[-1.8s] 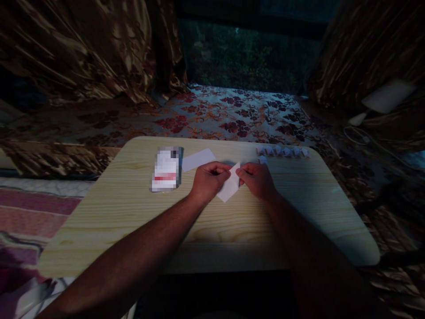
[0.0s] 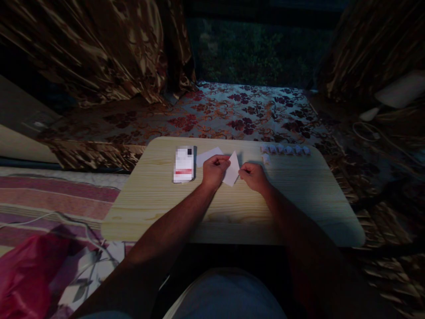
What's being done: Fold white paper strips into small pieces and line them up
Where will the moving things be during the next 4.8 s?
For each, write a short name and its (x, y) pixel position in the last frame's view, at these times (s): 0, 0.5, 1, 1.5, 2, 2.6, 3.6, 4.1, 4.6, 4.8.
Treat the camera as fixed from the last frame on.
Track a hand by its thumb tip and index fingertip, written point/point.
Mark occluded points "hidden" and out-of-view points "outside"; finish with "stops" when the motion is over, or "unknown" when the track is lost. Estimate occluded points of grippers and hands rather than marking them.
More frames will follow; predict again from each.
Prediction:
right hand: (240, 172)/(241, 177) (240, 173)/(241, 177) (238, 170)/(238, 175) (240, 167)/(240, 171) (238, 162)/(238, 165) (238, 158)/(238, 161) (241, 157)/(239, 159) (237, 162)/(237, 161) stops

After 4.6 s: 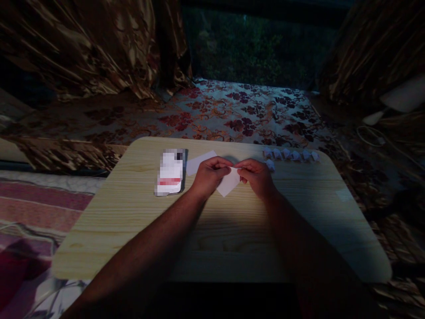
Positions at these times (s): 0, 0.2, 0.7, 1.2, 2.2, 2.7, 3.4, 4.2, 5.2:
left hand: (232, 170)/(231, 165) (231, 171)/(231, 167) (230, 171)/(231, 169) (230, 166)/(225, 158) (232, 165)/(229, 167) stops
right hand: (238, 172)/(235, 168) (240, 172)/(235, 169) (241, 173)/(237, 174) (234, 171)/(235, 172) (234, 173)/(237, 176) stops

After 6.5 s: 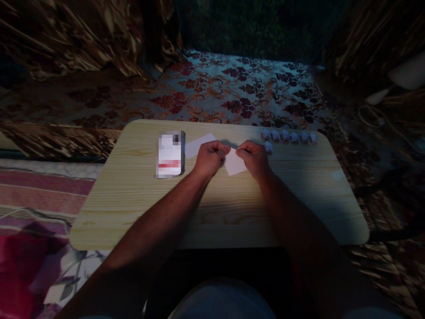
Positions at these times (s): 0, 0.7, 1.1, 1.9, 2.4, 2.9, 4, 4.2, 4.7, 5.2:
left hand: (231, 148)/(227, 154) (229, 150)/(226, 156) (229, 152)/(226, 157) (227, 151)/(225, 156) (230, 150)/(228, 155) (233, 157)/(231, 163) (231, 154)/(229, 159) (230, 154)/(227, 160) (228, 148)/(225, 153) (228, 148)/(229, 150)

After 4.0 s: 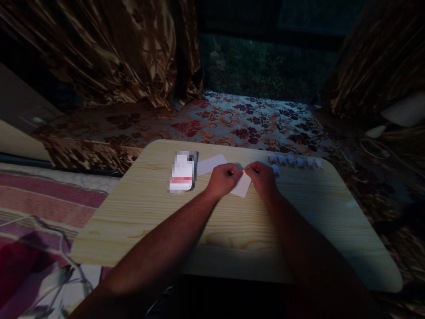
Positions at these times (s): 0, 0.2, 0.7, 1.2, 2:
white paper strip: (242, 184) (242, 184) (241, 179) (240, 179) (243, 164)
left hand: (242, 172)/(239, 177) (241, 172)/(238, 177) (239, 166)/(236, 171) (240, 166)/(240, 168) (236, 169)/(234, 155)

